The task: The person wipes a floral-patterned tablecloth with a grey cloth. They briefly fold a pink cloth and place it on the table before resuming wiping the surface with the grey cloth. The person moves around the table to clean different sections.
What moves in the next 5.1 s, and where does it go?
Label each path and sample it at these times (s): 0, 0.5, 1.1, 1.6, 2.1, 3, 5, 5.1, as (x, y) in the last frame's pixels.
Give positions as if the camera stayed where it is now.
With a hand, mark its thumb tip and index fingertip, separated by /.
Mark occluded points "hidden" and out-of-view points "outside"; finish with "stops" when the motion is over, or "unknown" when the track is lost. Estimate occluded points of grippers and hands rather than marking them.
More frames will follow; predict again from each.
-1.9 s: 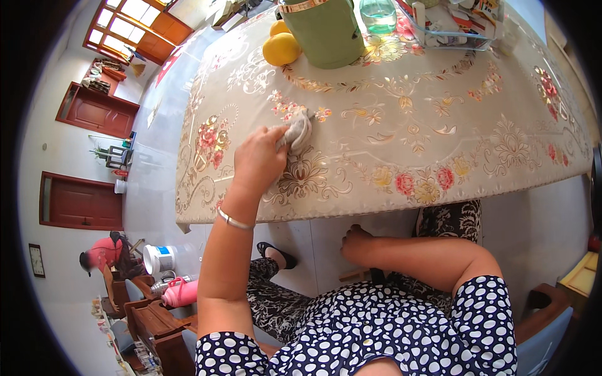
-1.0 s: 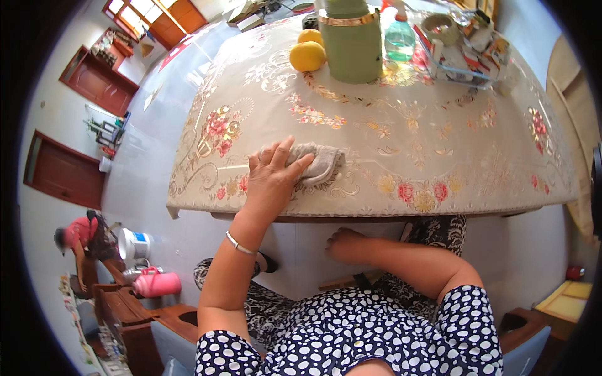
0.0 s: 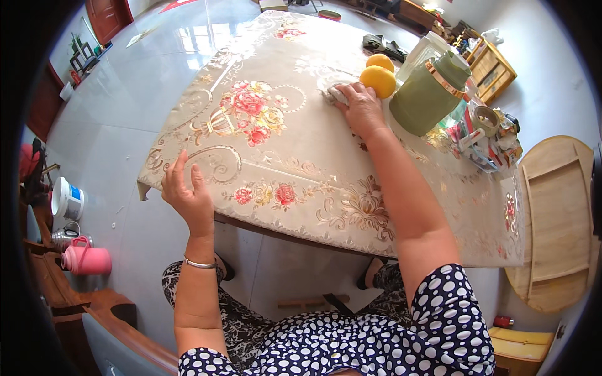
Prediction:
grey cloth: (339, 95) (384, 207) (344, 135) (342, 130) (371, 180) (359, 201) (351, 146) (349, 156)
right hand: (339, 105)/(338, 91) (391, 212)/(383, 202) (358, 145)/(350, 140) (355, 141)/(350, 136) (395, 194)/(368, 185) (369, 211)/(364, 198) (354, 157)/(351, 148) (355, 164)/(352, 155)

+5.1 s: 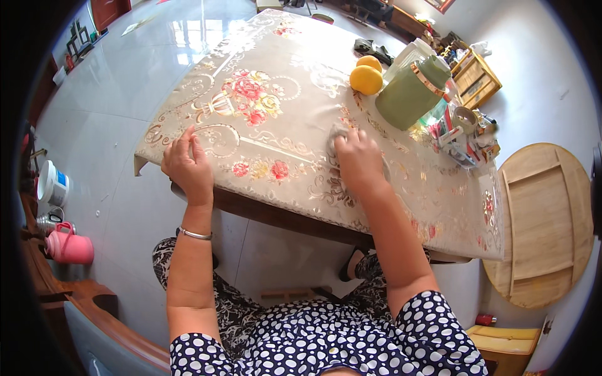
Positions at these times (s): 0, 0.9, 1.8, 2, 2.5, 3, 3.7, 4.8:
grey cloth: (339, 144) (369, 186) (272, 107) (367, 132) (475, 251) (442, 217) (206, 169) (352, 210)
left hand: (195, 139)/(193, 127) (194, 140)/(193, 129) (187, 141)/(184, 126) (185, 141)/(182, 127) (179, 141)/(177, 128) (188, 141)/(182, 127) (131, 154)/(126, 144) (131, 146)/(127, 138)
right hand: (344, 151)/(341, 143) (381, 199)/(374, 187) (287, 124)/(277, 113) (376, 149)/(371, 134) (478, 232)/(483, 229) (440, 230)/(445, 213) (222, 193)/(202, 168) (367, 229)/(355, 210)

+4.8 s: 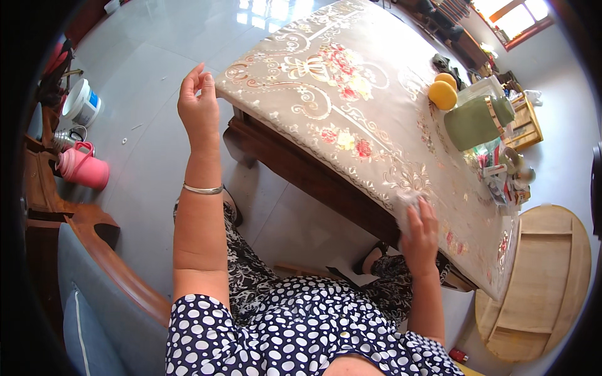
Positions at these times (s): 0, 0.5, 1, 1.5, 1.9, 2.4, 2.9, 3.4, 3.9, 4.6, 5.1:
grey cloth: (406, 207) (443, 236) (365, 174) (247, 92) (273, 62) (442, 157) (472, 211) (391, 86) (310, 34) (262, 108) (462, 229)
left hand: (208, 74)/(204, 65) (207, 79)/(204, 69) (210, 79)/(207, 70) (202, 75)/(199, 66) (199, 75)/(197, 67) (207, 74)/(204, 67) (213, 85)/(211, 76) (220, 95)/(217, 83) (216, 96)/(213, 84) (211, 80)/(208, 73) (215, 81)/(213, 74)
right hand: (412, 228)/(412, 207) (441, 249)/(449, 232) (371, 189)/(366, 167) (247, 109)/(235, 84) (280, 67)/(275, 53) (443, 161)/(447, 148) (471, 210)/(478, 202) (390, 90)/(394, 76) (304, 35)/(304, 23) (283, 123)/(266, 101) (465, 220)/(471, 211)

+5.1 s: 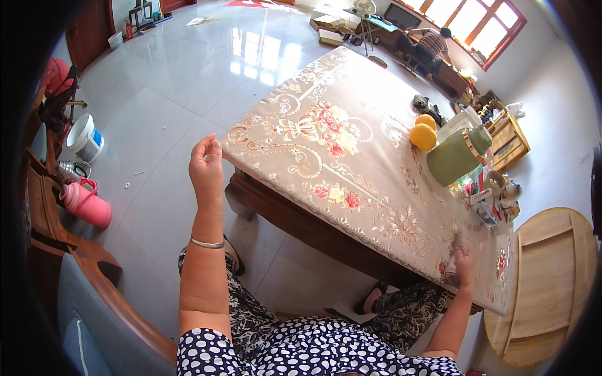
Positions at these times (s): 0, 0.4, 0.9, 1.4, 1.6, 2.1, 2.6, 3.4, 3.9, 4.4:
grey cloth: (454, 256) (437, 213) (297, 137) (313, 120) (375, 146) (468, 263) (408, 173) (297, 103) (259, 157) (451, 239)
right hand: (455, 247)/(461, 238) (433, 211)/(438, 198) (292, 141)/(295, 121) (305, 121)/(303, 107) (375, 145)/(375, 132) (469, 245)/(474, 238) (406, 170)/(412, 158) (294, 103)/(295, 89) (275, 171)/(263, 149) (452, 230)/(455, 221)

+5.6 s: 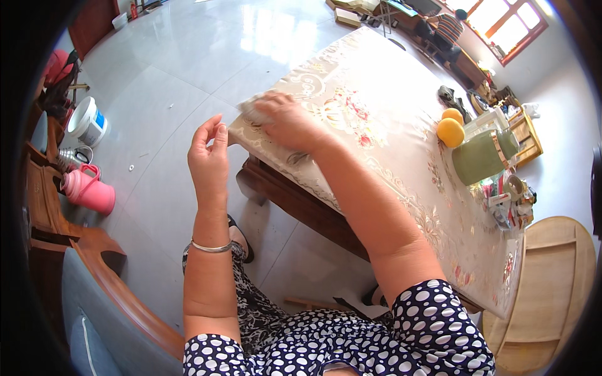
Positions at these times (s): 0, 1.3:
grey cloth: (261, 113) (471, 242)
right hand: (268, 128)/(258, 104) (473, 235)/(479, 226)

